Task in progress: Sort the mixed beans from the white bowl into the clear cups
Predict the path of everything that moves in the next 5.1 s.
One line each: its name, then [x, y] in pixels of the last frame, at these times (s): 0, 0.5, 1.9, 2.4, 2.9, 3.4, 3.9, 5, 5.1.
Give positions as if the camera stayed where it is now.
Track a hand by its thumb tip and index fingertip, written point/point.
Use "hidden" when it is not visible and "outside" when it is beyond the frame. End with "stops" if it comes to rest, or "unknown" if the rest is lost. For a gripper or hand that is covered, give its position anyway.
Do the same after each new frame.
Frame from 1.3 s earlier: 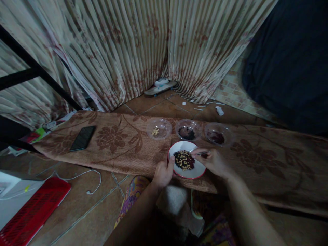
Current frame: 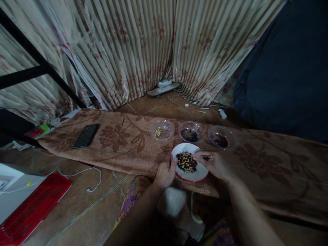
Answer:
metal tweezers: [200, 156] [201, 156] [205, 151] [210, 138] [200, 153] [198, 152] [200, 151] [198, 153] [198, 154]
right hand: [194, 158]/[191, 157] [195, 158]/[192, 156] [198, 153]/[197, 152] [204, 137]/[203, 137] [194, 154]/[192, 154] [193, 154]/[190, 154] [194, 153]/[192, 154] [192, 155]/[189, 155] [192, 155]/[190, 155]

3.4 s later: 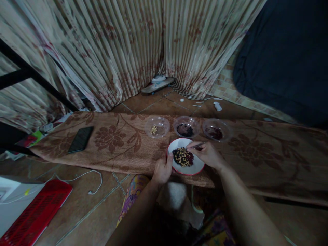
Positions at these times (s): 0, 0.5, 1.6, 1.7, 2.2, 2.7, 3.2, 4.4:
metal tweezers: [193, 147] [195, 145] [193, 148] [193, 148] [193, 148] [198, 143] [205, 135] [188, 147]
right hand: [188, 149]/[186, 149] [189, 148]/[187, 148] [187, 150]/[185, 150] [187, 150]/[185, 150] [187, 150]/[186, 150] [192, 144]/[191, 143] [198, 135]/[198, 134] [184, 150]/[182, 149]

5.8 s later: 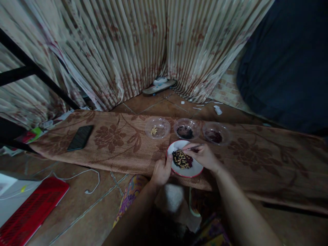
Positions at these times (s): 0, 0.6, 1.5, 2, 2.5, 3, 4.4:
metal tweezers: [189, 149] [188, 151] [188, 150] [187, 150] [187, 151] [187, 151] [206, 132]
right hand: [183, 152]/[182, 151] [181, 154]/[180, 153] [182, 153]/[180, 153] [181, 153]/[179, 153] [182, 154]/[179, 153] [182, 154]/[179, 153] [200, 131]/[199, 131]

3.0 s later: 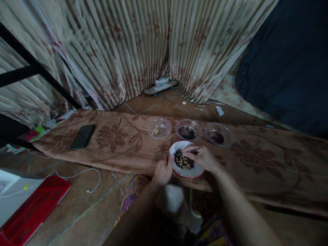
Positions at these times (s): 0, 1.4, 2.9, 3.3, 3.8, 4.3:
metal tweezers: [189, 152] [209, 133] [197, 150] [197, 149] [186, 125] [207, 140]
right hand: [184, 154]/[181, 153] [202, 132]/[201, 132] [191, 151]/[187, 151] [191, 151]/[189, 150] [180, 126]/[179, 126] [199, 140]/[198, 139]

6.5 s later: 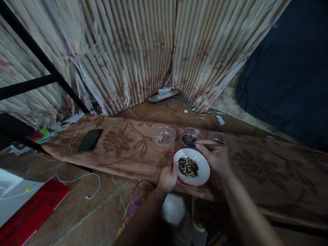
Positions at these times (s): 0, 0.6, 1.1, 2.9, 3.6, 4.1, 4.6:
metal tweezers: [204, 145] [208, 159] [204, 159] [203, 161] [195, 160] [192, 160] [207, 143]
right hand: [197, 146]/[195, 145] [202, 160]/[199, 160] [200, 160]/[197, 161] [196, 161]/[196, 160] [188, 160]/[187, 159] [188, 160]/[185, 159] [200, 144]/[199, 144]

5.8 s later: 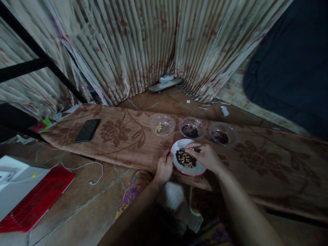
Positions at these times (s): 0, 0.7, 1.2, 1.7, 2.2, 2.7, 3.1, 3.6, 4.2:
metal tweezers: [192, 149] [191, 149] [194, 148] [191, 149] [195, 146] [207, 131] [190, 149] stops
right hand: [186, 150]/[184, 150] [186, 151]/[183, 149] [188, 149]/[186, 150] [186, 150]/[183, 149] [189, 148]/[188, 148] [201, 131]/[200, 131] [185, 152]/[183, 152] stops

